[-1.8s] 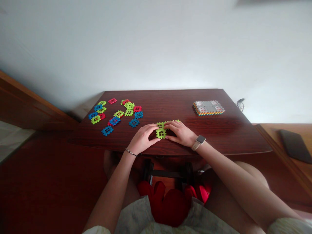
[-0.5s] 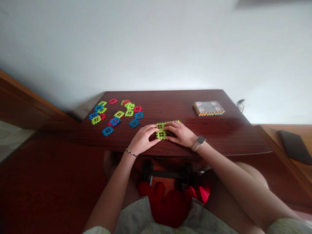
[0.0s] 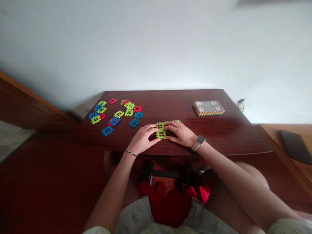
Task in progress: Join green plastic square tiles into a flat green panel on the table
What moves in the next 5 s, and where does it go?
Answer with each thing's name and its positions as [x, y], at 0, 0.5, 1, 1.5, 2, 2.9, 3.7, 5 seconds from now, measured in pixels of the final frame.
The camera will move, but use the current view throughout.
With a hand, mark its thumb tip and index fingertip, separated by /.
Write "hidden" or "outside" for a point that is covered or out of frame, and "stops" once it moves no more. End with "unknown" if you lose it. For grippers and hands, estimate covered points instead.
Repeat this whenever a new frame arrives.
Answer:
left hand: [159, 138]/[161, 132] [159, 138]/[161, 132] [159, 138]/[160, 132] [159, 138]/[163, 130] [159, 138]/[162, 131] [159, 138]/[161, 133] [129, 117]/[124, 109] [121, 115]/[118, 105]

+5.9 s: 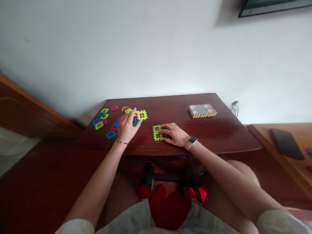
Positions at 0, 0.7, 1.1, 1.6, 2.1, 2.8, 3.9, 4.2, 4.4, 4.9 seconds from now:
green square tile: [141, 115] [161, 129] [164, 131] [167, 133] stops
left hand: [141, 120]/[138, 108] [161, 134]/[158, 120] [162, 136]/[162, 122] [165, 140]/[164, 124] [164, 139]/[165, 126] [164, 140]/[163, 131] [164, 139]/[163, 133] stops
right hand: [162, 139]/[157, 133] [167, 130]/[166, 126] [169, 135]/[165, 127] [173, 136]/[170, 131] [172, 136]/[168, 134] [172, 137]/[168, 136] [172, 137]/[171, 133] stops

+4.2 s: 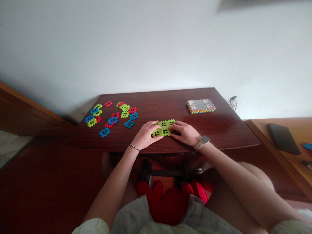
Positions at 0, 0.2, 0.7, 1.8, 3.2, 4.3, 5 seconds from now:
left hand: [161, 136]/[161, 130] [161, 136]/[161, 131] [162, 136]/[162, 130] [161, 136]/[164, 130] [162, 137]/[163, 135] [162, 136]/[163, 132] [163, 136]/[162, 124]
right hand: [170, 134]/[168, 130] [170, 134]/[168, 131] [170, 134]/[167, 130] [170, 135]/[163, 129] [171, 135]/[164, 129] [170, 134]/[164, 129] [170, 133]/[165, 123]

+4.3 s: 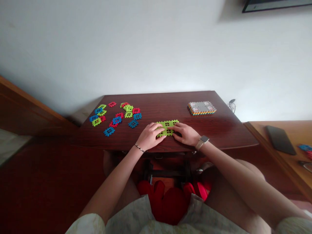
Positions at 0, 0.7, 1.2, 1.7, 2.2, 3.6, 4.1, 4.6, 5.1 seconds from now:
left hand: [165, 135]/[166, 132] [166, 136]/[165, 124] [168, 137]/[166, 124] [168, 137]/[168, 129] [165, 141]/[168, 135] [166, 147]/[168, 137] [162, 144]/[163, 134] [106, 122]/[97, 119] [103, 122]/[94, 121]

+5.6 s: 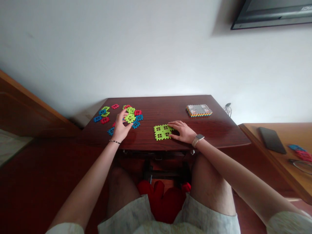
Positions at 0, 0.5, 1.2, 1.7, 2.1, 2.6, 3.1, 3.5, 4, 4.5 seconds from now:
green square tile: [130, 118] [165, 124] [171, 127] [177, 128] [175, 132] stops
left hand: [132, 124]/[126, 110] [162, 129]/[166, 116] [168, 133]/[170, 119] [173, 140]/[173, 123] [173, 139]/[172, 125] [174, 139]/[172, 126] [174, 140]/[172, 128] [173, 140]/[171, 129] stops
right hand: [169, 136]/[166, 125] [170, 134]/[167, 123] [172, 133]/[170, 124] [179, 133]/[178, 125] [178, 136]/[176, 129] stops

